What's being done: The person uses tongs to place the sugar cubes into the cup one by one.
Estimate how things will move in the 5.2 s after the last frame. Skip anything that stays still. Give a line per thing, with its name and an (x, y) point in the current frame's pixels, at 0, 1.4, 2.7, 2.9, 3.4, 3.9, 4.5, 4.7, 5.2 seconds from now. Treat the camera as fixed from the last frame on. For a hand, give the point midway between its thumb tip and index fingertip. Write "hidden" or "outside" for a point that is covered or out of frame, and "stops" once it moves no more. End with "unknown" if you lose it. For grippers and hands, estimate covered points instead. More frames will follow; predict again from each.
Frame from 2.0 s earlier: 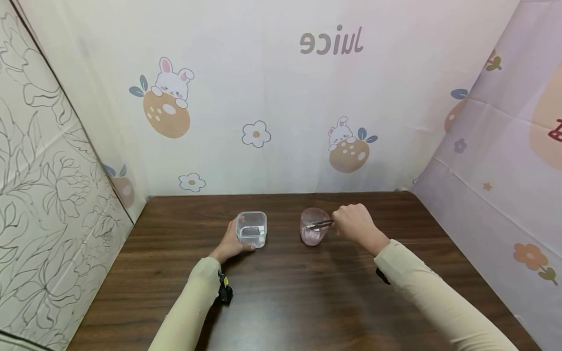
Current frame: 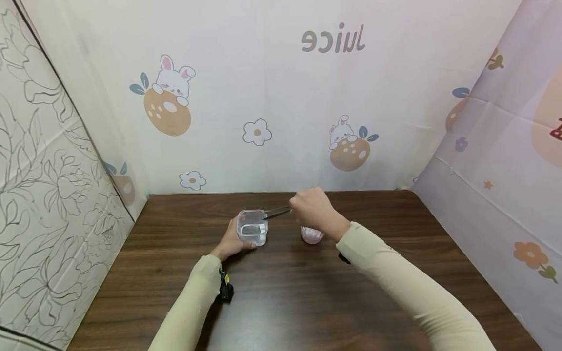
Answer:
metal tongs: (280, 214) (261, 226) hidden hidden (259, 228) (262, 225) (266, 219) (269, 216) (279, 209)
white sugar cube: hidden hidden hidden hidden hidden (257, 231) (256, 225) (257, 223) (264, 214)
right hand: (307, 213) (273, 214) (263, 218) (267, 218) (273, 219) (280, 215) (291, 211) (295, 212) (306, 206)

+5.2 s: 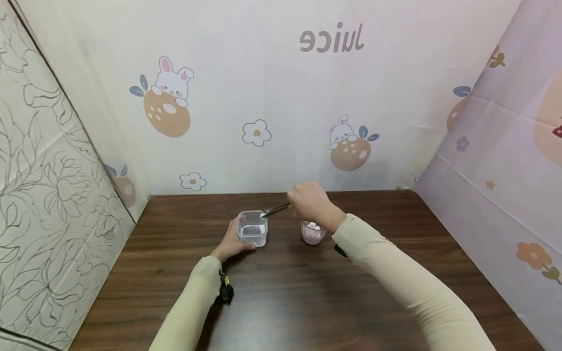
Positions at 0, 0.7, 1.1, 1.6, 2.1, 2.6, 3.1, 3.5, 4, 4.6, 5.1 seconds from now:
metal tongs: (278, 210) (302, 205) (318, 204) (330, 211) (328, 220) (328, 220) (323, 207) (302, 209) (278, 213) (266, 219) (260, 224)
white sugar cube: (263, 214) (285, 209) (299, 208) (312, 216) (312, 225) (312, 225) (312, 225) hidden hidden hidden hidden
right hand: (305, 207) (330, 207) (347, 206) (355, 212) (354, 219) (355, 219) (351, 208) (331, 209) (304, 211) (288, 209) (275, 212)

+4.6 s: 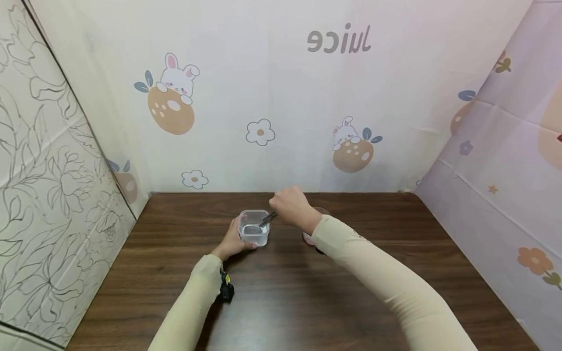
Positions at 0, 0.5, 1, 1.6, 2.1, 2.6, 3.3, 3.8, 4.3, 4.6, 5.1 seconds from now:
metal tongs: (269, 218) (263, 223) (262, 229) hidden hidden (262, 229) (265, 220) (274, 216) (297, 210) (313, 210) (327, 209)
white sugar cube: hidden hidden hidden hidden hidden hidden (255, 223) (262, 220) (279, 213) (293, 212) (308, 210)
right hand: (291, 209) (278, 212) (274, 212) (270, 214) (268, 218) (276, 217) (290, 213) (306, 213) (325, 214) (341, 215) (354, 214)

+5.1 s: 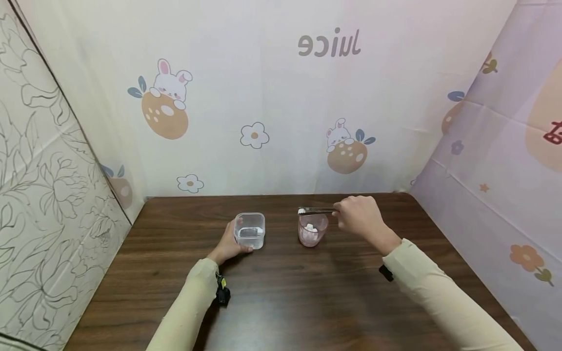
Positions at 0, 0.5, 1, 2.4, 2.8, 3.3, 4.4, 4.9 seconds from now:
metal tongs: (321, 211) (323, 221) (321, 223) (300, 210) (282, 212) (262, 220) (256, 231) (257, 227)
white sugar cube: (302, 212) (307, 223) (306, 226) hidden hidden hidden hidden hidden
right hand: (347, 214) (351, 224) (347, 226) (329, 213) (308, 212) (286, 213) (268, 217) (276, 216)

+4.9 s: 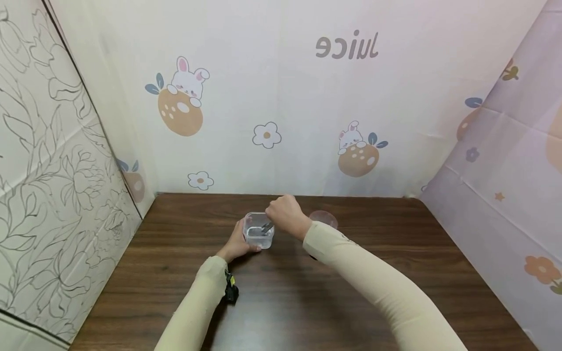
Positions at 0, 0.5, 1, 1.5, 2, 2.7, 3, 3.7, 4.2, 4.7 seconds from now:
metal tongs: (268, 226) (273, 220) (281, 215) (302, 209) (328, 209) (339, 220) (338, 222) (337, 219) (340, 218) (328, 238)
white sugar cube: (263, 231) (263, 225) (264, 219) (282, 212) (307, 210) (324, 223) (324, 225) stops
right hand: (287, 217) (299, 216) (307, 217) (326, 212) (354, 213) (368, 224) (368, 224) (367, 224) (366, 225) (351, 242)

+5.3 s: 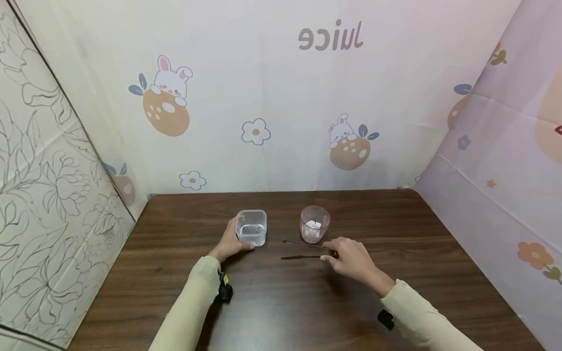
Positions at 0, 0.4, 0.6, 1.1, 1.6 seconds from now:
metal tongs: (310, 251) (306, 257) (303, 259) stops
right hand: (330, 255) (326, 260) (323, 262) (324, 265) (325, 266)

